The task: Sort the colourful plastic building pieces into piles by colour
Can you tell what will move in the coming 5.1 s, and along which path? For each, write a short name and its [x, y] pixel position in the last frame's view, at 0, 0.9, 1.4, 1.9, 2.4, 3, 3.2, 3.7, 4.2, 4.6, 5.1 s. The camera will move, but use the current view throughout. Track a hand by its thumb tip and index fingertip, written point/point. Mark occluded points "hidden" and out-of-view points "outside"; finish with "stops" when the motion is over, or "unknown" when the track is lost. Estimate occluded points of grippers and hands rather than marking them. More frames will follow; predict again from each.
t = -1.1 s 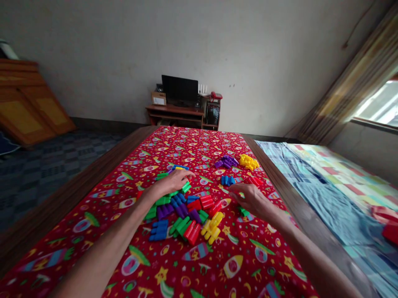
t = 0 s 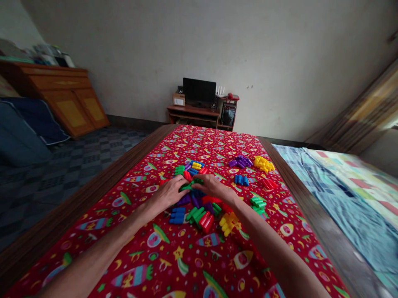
green building piece: [189, 185] [259, 203] [260, 202] [260, 202] hidden hidden hidden hidden hidden hidden hidden
green building piece: hidden [194, 185] [193, 186] [192, 184] [189, 186] [198, 186] [202, 189] [223, 192] [251, 201] [252, 203] hidden
green building piece: [216, 208] [216, 208] [216, 208] [216, 208] [236, 206] [256, 204] [255, 203] hidden hidden hidden hidden
green building piece: [170, 199] [170, 199] [170, 199] hidden hidden hidden hidden hidden [170, 202] [171, 195] [181, 191]
left hand: [188, 188]/[189, 186] [193, 185]/[195, 177] [214, 211]/[220, 202] [186, 183]/[192, 182] [189, 189]/[196, 180] [196, 191]/[202, 176] [201, 194]/[207, 177] [201, 200]/[205, 191] [166, 210]/[179, 196] [168, 200]/[180, 191] [182, 195]/[190, 186]
right hand: [193, 186]/[192, 181] [261, 206]/[258, 200] [226, 212]/[223, 210] [272, 201]/[275, 213] [210, 216]/[208, 210] [253, 206]/[251, 206] [245, 201]/[244, 206] [222, 196]/[225, 200] [253, 199]/[252, 201] [251, 194]/[248, 197] [208, 200]/[202, 191]

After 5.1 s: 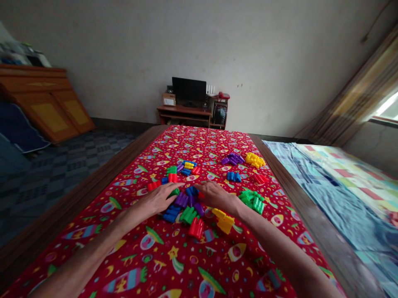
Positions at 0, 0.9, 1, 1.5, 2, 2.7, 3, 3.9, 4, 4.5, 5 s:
green building piece: [190, 216] [190, 216] [190, 216] [190, 217] [183, 201] [182, 200] [182, 200] [185, 194] [186, 194] [203, 184] [249, 173]
blue building piece: [192, 192] [206, 172] [220, 170] [233, 176] [228, 178] [228, 178] [228, 178] [228, 178] hidden hidden hidden
blue building piece: [204, 190] [204, 190] [204, 190] [204, 190] [203, 192] [208, 183] [236, 171] [237, 174] hidden hidden hidden
purple building piece: [182, 199] [182, 199] [182, 199] hidden hidden hidden hidden [176, 192] [175, 192] [172, 193] [176, 193]
left hand: [176, 196]/[183, 187] [182, 195]/[186, 198] [183, 195]/[186, 198] [189, 216]/[195, 199] [183, 201]/[192, 195] [185, 200]/[193, 195] [186, 201]/[193, 195] [184, 190]/[187, 184] [185, 190]/[186, 181] [180, 193]/[181, 190] [181, 194]/[182, 190]
right hand: [201, 199]/[196, 191] [208, 176]/[209, 180] [221, 173]/[222, 177] [237, 169]/[237, 171] [203, 200]/[198, 192] [211, 185]/[210, 184] [240, 171]/[239, 172] unknown

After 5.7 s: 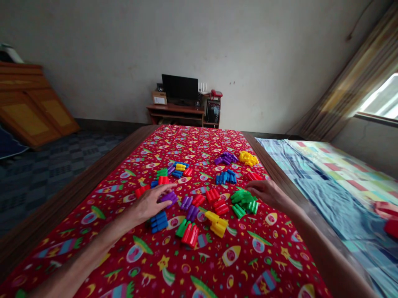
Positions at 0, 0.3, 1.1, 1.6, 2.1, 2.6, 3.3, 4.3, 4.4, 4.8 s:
red building piece: [212, 196] [224, 188] [257, 168] [258, 176] [257, 177] hidden hidden hidden hidden hidden
red building piece: [198, 200] [198, 200] [198, 200] [198, 200] [196, 201] [231, 172] [256, 170] hidden hidden hidden
red building piece: [221, 208] [221, 208] [221, 208] [221, 208] [221, 208] [221, 208] [221, 208] [257, 172] stops
purple building piece: [169, 198] [185, 199] [184, 202] stops
left hand: [171, 200]/[176, 187] [187, 202]/[187, 193] [183, 203]/[191, 199] [183, 204]/[191, 198] [183, 204]/[189, 197] stops
right hand: [247, 190]/[245, 192] [209, 208]/[204, 201] [253, 169]/[251, 166] [263, 173]/[261, 174] [202, 205]/[194, 199] [232, 179]/[226, 172] [255, 176]/[254, 177] [262, 169]/[257, 169] [262, 170]/[258, 171] [253, 168]/[248, 168]

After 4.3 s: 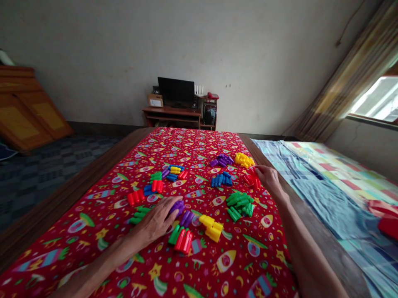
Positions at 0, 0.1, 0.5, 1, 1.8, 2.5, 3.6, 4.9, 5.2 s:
green building piece: [175, 235] [175, 235] [175, 235] [175, 235] [168, 223] [163, 220] [163, 220] [165, 222] [163, 209]
red building piece: [183, 242] [183, 242] [183, 242] [183, 242] [178, 212] [175, 210] [175, 211] [182, 216] [182, 210]
purple building piece: [187, 219] [187, 219] [187, 219] [188, 220] [194, 209] [224, 155] hidden hidden hidden
purple building piece: [177, 207] [176, 207] [177, 207] [177, 206] [175, 203] [164, 200] hidden [218, 157] [218, 157]
left hand: [176, 209]/[182, 200] [176, 209]/[182, 199] [176, 209]/[182, 199] [174, 208]/[182, 197] [175, 208]/[180, 200] [169, 201]/[170, 189] [178, 210]/[181, 203] [175, 229]/[184, 210] [173, 207]/[178, 200]
right hand: [257, 170]/[253, 171] [257, 172]/[253, 173] [248, 170]/[243, 170] [193, 226]/[188, 224] [196, 215]/[192, 205] [224, 154]/[224, 154] unknown

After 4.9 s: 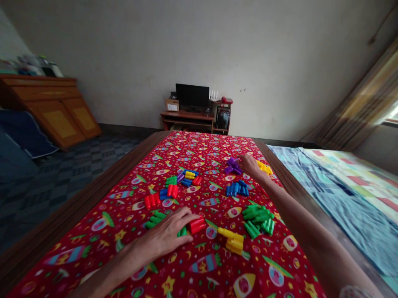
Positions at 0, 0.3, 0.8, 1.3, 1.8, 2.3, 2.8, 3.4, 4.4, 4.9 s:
green building piece: [182, 232] [180, 217] [180, 216] [183, 218] [190, 215] [199, 217] [262, 213] hidden hidden hidden
green building piece: [155, 220] [155, 220] [155, 220] [155, 220] [155, 220] [155, 220] [158, 220] [177, 214] [257, 214] hidden
blue building piece: [162, 242] [162, 242] [162, 242] [162, 242] [162, 242] [162, 242] [162, 242] [162, 242] [169, 241] [202, 224]
red building piece: [197, 225] [198, 219] [251, 181] [270, 196] [272, 197] [275, 197] hidden hidden hidden hidden
left hand: [189, 237]/[199, 218] [188, 214]/[193, 207] [176, 221]/[184, 209] [180, 220]/[188, 211] [189, 219]/[193, 204] [192, 209]/[196, 204] [161, 222]/[168, 205] [181, 221]/[185, 206] [164, 241]/[174, 229] [201, 226]/[202, 210]
right hand: [239, 162]/[237, 163] [202, 216]/[197, 216] [244, 187]/[243, 180] [269, 200]/[264, 190] [252, 199]/[244, 196] [206, 216]/[197, 209] [269, 215]/[258, 208] [255, 216]/[258, 227] [263, 217]/[264, 222] [227, 227]/[223, 224]

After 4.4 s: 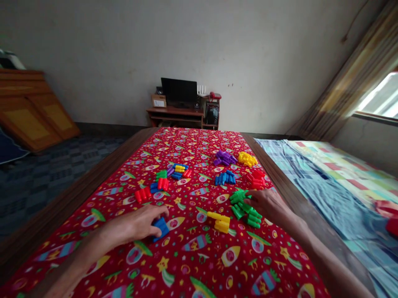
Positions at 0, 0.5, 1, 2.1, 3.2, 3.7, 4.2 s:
blue building piece: [160, 228] [191, 209] [195, 202] [225, 178] [228, 174] hidden hidden
blue building piece: [177, 176] [177, 176] [177, 176] [177, 176] [207, 181] [224, 175] hidden
blue building piece: [183, 166] [183, 166] [183, 166] [183, 166] [199, 176] [198, 175] [214, 178]
left hand: [155, 230]/[166, 220] [191, 213]/[192, 199] [192, 207]/[191, 203] [160, 184]/[163, 176] [199, 180]/[209, 173] [200, 175]/[202, 170] [212, 175]/[214, 168]
right hand: [247, 201]/[248, 205] [213, 210]/[210, 208] [200, 211]/[197, 203] [229, 187]/[228, 190] [211, 186]/[208, 178] [229, 173]/[230, 178] [215, 181]/[211, 176]

